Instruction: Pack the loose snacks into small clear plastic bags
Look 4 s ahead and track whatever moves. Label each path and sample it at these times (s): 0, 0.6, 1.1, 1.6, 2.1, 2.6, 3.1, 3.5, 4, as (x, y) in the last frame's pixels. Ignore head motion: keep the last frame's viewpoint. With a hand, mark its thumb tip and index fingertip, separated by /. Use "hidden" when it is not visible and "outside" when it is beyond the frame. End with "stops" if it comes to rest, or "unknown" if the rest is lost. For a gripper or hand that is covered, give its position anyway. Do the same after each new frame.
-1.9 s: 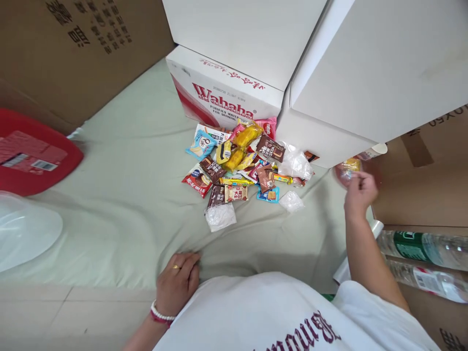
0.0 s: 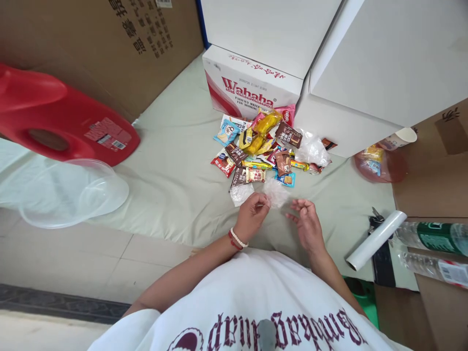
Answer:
clear plastic bag: (272, 194) (263, 204) (261, 210) (269, 217) (263, 210) (259, 214) (266, 214) (263, 199) (259, 202)
left hand: (273, 205)/(268, 208) (255, 193)/(252, 198) (253, 196)/(251, 198) (260, 202)/(255, 207) (245, 189)/(251, 197) (239, 193)/(247, 196) (269, 218)/(259, 212) (243, 192)/(242, 201) (240, 190)/(235, 199)
right hand: (298, 208)/(297, 203) (270, 216)/(276, 206) (284, 204)/(284, 202) (285, 202)/(283, 202) (281, 207)/(281, 206) (267, 216)/(268, 215) (273, 208)/(276, 211) (286, 207)/(290, 209) (279, 217)/(273, 212)

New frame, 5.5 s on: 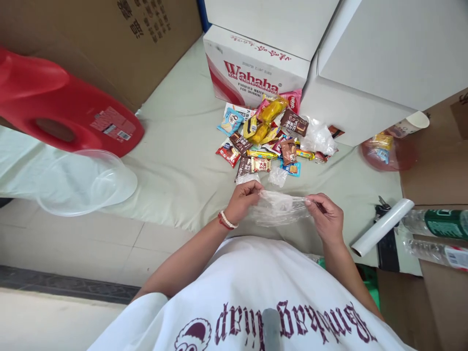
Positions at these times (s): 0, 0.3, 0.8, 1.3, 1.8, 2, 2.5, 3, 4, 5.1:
clear plastic bag: (282, 208) (272, 207) (267, 208) (274, 210) (275, 208) (278, 207) (277, 205) (279, 214) (268, 211) (267, 203)
left hand: (265, 192)/(261, 194) (251, 181)/(246, 190) (252, 188)/(250, 194) (241, 196)/(242, 199) (247, 199)/(249, 202) (246, 201)/(247, 207) (240, 194)/(243, 195) (248, 232)/(237, 228) (262, 219)/(255, 205) (243, 196)/(236, 198)
right hand: (307, 202)/(305, 199) (307, 209)/(304, 208) (288, 207)/(285, 208) (311, 221)/(301, 216) (311, 190)/(306, 193) (323, 191)/(318, 195) (318, 211)/(313, 207) (328, 217)/(319, 208) (284, 203)/(280, 207) (291, 199)/(291, 201)

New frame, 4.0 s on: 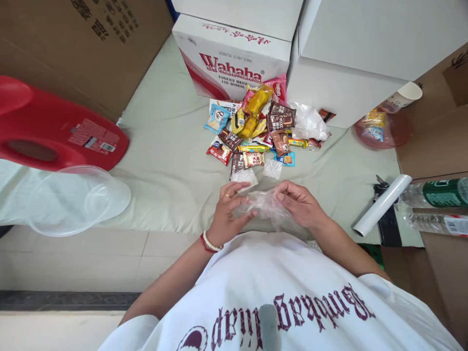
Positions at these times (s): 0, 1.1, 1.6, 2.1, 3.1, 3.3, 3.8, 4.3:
clear plastic bag: (265, 206) (264, 197) (272, 202) (287, 208) (280, 211) (276, 213) (276, 208) (278, 202)
light brown snack packet: (281, 143) (281, 143) (281, 143) (281, 143) (310, 180) (313, 179) (277, 206) (277, 206)
left hand: (259, 214)/(251, 201) (238, 193)/(232, 196) (225, 196)/(218, 194) (261, 216)/(265, 203) (253, 223)/(264, 201) (247, 217)/(258, 203) (250, 240)/(260, 234) (246, 197)/(243, 197)
right hand: (278, 195)/(275, 200) (287, 190)/(288, 192) (304, 195)/(306, 199) (326, 205)/(328, 207) (304, 186)/(309, 182) (307, 192)/(312, 179) (296, 241)/(287, 217) (309, 198)/(306, 199)

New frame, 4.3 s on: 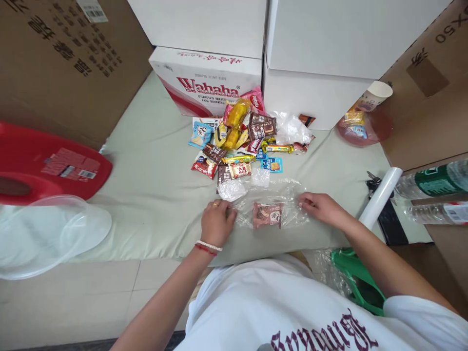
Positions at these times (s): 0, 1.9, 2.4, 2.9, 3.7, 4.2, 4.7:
clear plastic bag: (268, 211) (260, 209) (320, 170) (339, 153) (368, 127) stops
light brown snack packet: (268, 214) (260, 210) (320, 171) (339, 154) (368, 128) stops
clear plastic bag: (232, 189) (232, 189) (232, 189) (232, 189) (253, 201) (255, 195) (255, 198)
left hand: (235, 210)/(232, 210) (259, 217)/(260, 208) (256, 209)/(253, 205) (211, 222)/(209, 223) (237, 205)/(243, 203) (249, 201)/(247, 205) (239, 206)/(238, 210)
right hand: (300, 203)/(298, 204) (263, 212)/(256, 205) (318, 186)/(314, 176) unknown

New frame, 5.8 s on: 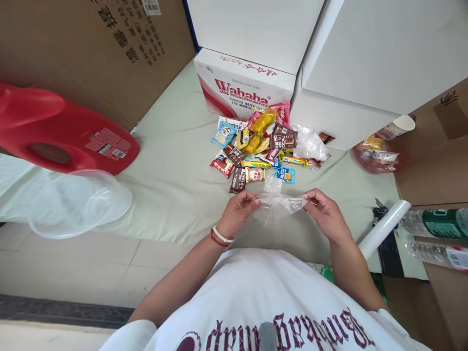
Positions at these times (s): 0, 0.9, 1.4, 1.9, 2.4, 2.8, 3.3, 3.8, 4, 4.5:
clear plastic bag: (280, 207) (257, 204) (256, 210) (267, 206) (271, 215) (264, 218) (262, 218) (274, 215) (274, 214) (273, 219)
red and white snack packet: (272, 154) (272, 154) (272, 154) (272, 154) (272, 154) (272, 154) (272, 154) (272, 154) (272, 154) (288, 171)
left hand: (263, 200)/(256, 203) (228, 192)/(228, 196) (222, 181)/(220, 186) (227, 195)/(228, 207) (241, 219)/(237, 219) (234, 214)/(225, 217) (230, 220)/(221, 218) (249, 219)/(253, 205) (250, 220)/(252, 203) (252, 222)/(247, 199)
right hand: (301, 201)/(302, 201) (270, 208)/(270, 211) (296, 211)/(294, 210) (286, 203)/(291, 204) (301, 209)/(302, 210) (304, 207)/(302, 211) (300, 205)/(298, 212) (298, 186)/(297, 190) (299, 168)/(300, 173) (291, 173)/(297, 171)

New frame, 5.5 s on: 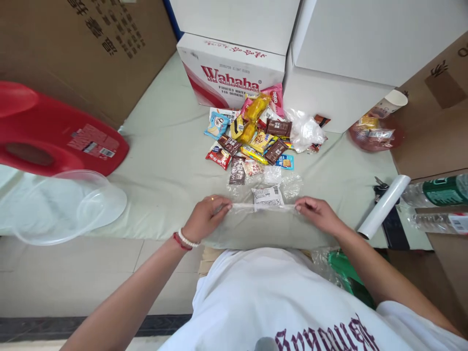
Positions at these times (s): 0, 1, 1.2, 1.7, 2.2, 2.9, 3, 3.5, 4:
clear plastic bag: (266, 198) (272, 192) (273, 194) (276, 195) (269, 197) (258, 201) (262, 201) (276, 200) (274, 199)
red and white snack packet: (268, 197) (268, 197) (268, 197) (270, 198) (269, 198) (258, 202) (261, 201) (273, 201) (272, 201)
left hand: (230, 205)/(233, 208) (251, 181)/(251, 182) (260, 189)/(262, 181) (271, 197)/(272, 192) (263, 183)/(253, 171) (244, 190)/(243, 195) (253, 191)/(255, 193) (262, 198)/(270, 195) (269, 199)/(259, 194)
right hand: (297, 207)/(294, 209) (268, 170)/(268, 173) (270, 171)/(269, 174) (271, 171)/(273, 176) (271, 190)/(263, 185) (271, 210)/(259, 211) (269, 211)/(261, 213) (276, 188)/(275, 188) (290, 199)/(289, 197)

